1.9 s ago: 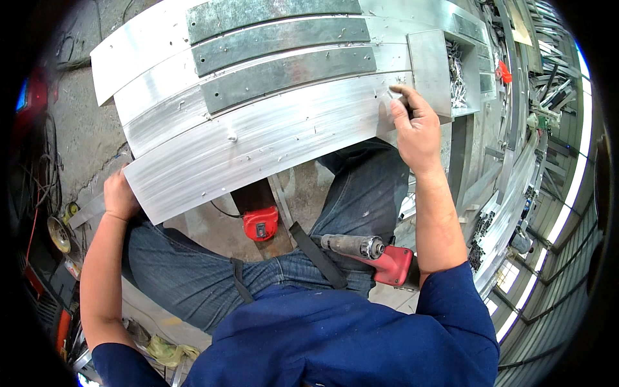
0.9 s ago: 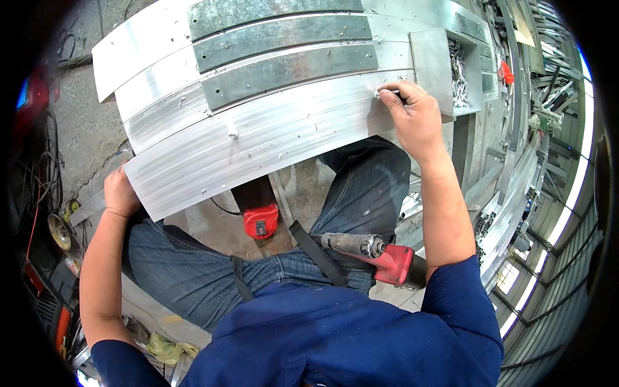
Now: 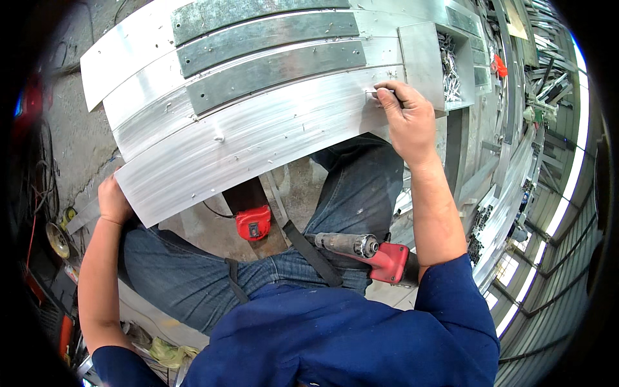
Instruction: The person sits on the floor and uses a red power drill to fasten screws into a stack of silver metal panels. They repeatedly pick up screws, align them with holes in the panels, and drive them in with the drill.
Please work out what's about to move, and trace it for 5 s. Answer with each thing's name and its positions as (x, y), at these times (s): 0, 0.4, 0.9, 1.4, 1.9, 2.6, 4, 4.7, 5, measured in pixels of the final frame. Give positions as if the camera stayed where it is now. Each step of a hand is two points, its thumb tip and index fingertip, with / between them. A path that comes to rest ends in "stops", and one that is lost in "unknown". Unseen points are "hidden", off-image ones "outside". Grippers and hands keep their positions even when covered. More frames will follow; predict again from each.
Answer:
long brushed aluminium panel: (256, 135) (253, 135) (243, 130) (249, 132) (251, 139) (259, 140) (256, 145) (259, 139) (258, 134)
left hand: (136, 184)/(131, 174) (133, 185)/(128, 174) (128, 183)/(127, 173) (120, 183)/(124, 175) (114, 185)/(119, 178) (115, 183)/(121, 178) (125, 189)/(127, 184) (129, 189)/(127, 181) (135, 186)/(128, 175)
right hand: (379, 92)/(378, 85) (379, 92)/(377, 87) (386, 93)/(384, 87) (381, 94)/(378, 91) (372, 99)/(374, 94) (364, 105)/(368, 97) (379, 97)/(379, 93) (381, 136)/(380, 121) (369, 263)/(355, 237)

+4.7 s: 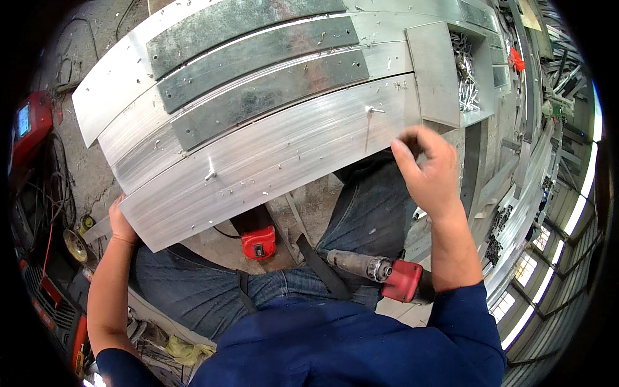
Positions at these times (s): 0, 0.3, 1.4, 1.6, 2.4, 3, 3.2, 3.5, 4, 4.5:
red pneumatic rivet gun: (392, 277) (388, 278) (480, 203) (480, 202) (471, 182) (471, 181) (470, 181) (471, 177) (470, 176) (476, 191)
left hand: (141, 203)/(139, 195) (147, 200)/(140, 189) (146, 194)/(141, 180) (147, 195)/(141, 180) (146, 197)/(141, 182) (160, 189)/(155, 179) (161, 190)/(157, 180) (160, 191)/(156, 182) (159, 189)/(154, 179) (164, 196)/(156, 186)
right hand: (394, 154)/(393, 137) (379, 284)/(365, 256) (457, 173)/(458, 148) (453, 166)/(452, 142) (436, 148)/(433, 126) (438, 151)/(433, 129) (438, 150)/(433, 127) (439, 150)/(436, 128) (440, 149)/(433, 125) (450, 175)/(446, 145)

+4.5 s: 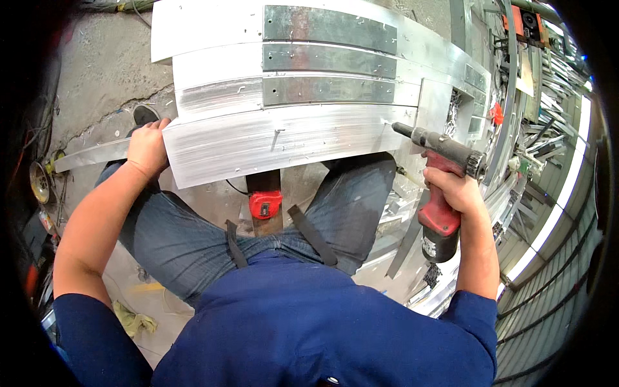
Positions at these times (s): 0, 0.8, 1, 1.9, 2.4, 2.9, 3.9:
red pneumatic rivet gun: (441, 189) (445, 219) (447, 192) (448, 182) (443, 179) (442, 177) (449, 186)
long brushed aluminium panel: (289, 136) (293, 108) (296, 117) (296, 123) (296, 124) (295, 130) (294, 130)
left hand: (172, 142)/(167, 130) (161, 120)/(158, 106) (171, 125)/(165, 111) (172, 126)/(167, 116) (172, 126)/(168, 115) (171, 143)/(168, 110) (200, 140)/(188, 116)
right hand: (426, 175)/(426, 156) (433, 203)/(436, 184) (431, 171)/(431, 159) (431, 158)/(431, 145) (424, 156)/(423, 142) (421, 156)/(418, 139) (434, 166)/(435, 155)

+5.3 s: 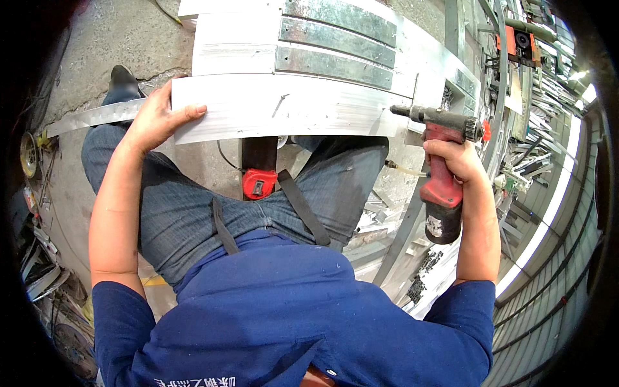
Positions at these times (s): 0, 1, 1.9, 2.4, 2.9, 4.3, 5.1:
right hand: (426, 146)/(425, 129) (425, 147)/(426, 135) (433, 146)/(429, 133) (432, 151)/(431, 129) (435, 151)/(431, 133) (437, 152)/(433, 138) (438, 154)/(437, 141)

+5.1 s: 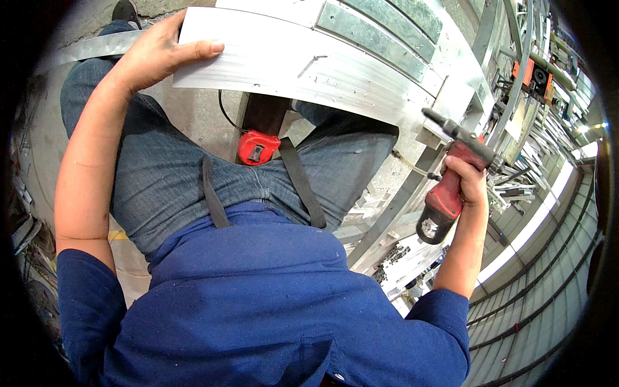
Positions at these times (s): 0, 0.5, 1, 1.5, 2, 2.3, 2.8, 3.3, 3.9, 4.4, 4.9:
red pneumatic rivet gun: (453, 177) (450, 176) (451, 174) (447, 168) (418, 168) (432, 174) (402, 175) (425, 175) (394, 171) (424, 206) (429, 222)
left hand: (217, 51)/(204, 22) (220, 48)/(206, 23) (217, 48)/(207, 22) (215, 49)/(203, 23) (219, 49)/(205, 23) (221, 46)/(211, 24) (218, 51)/(205, 23) (219, 46)/(206, 21) (223, 39)/(210, 17) (214, 39)/(205, 18) (214, 38)/(204, 18)
right hand: (449, 160)/(449, 147) (447, 157)/(447, 141) (447, 154)/(447, 138) (441, 146)/(442, 136) (415, 164)/(422, 143) (427, 152)/(425, 135) (398, 154)/(405, 141) (421, 142)/(420, 130) (389, 143)/(394, 137) (426, 181)/(425, 166) (436, 206)/(430, 179)

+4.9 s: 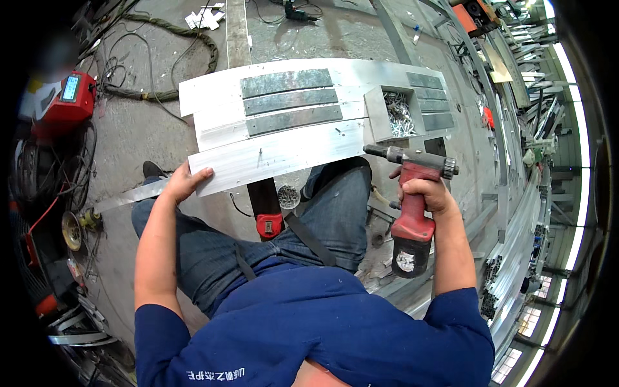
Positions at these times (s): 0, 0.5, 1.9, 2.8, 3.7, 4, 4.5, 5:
red pneumatic rivet gun: (414, 203) (363, 138) (334, 121) stops
silver blind rivet: (260, 152) (260, 152) (281, 148) (290, 149) (290, 148) (290, 149) (271, 150) (266, 152)
long brushed aluminium panel: (280, 154) (277, 152) (272, 162) (276, 169) (271, 170) stops
left hand: (212, 170)/(204, 161) (215, 169)/(207, 161) (175, 158)/(209, 168) (184, 157)/(216, 156) (225, 156)/(244, 158) (228, 156)/(249, 158) (228, 154)/(250, 155) (227, 151)/(250, 151)
right hand: (406, 187)/(394, 174) (351, 116)/(363, 105) (282, 150)/(282, 146) (288, 155)/(289, 150) (288, 154)/(288, 149) (289, 155)/(289, 149) (275, 156)/(275, 149) (273, 157)/(271, 151)

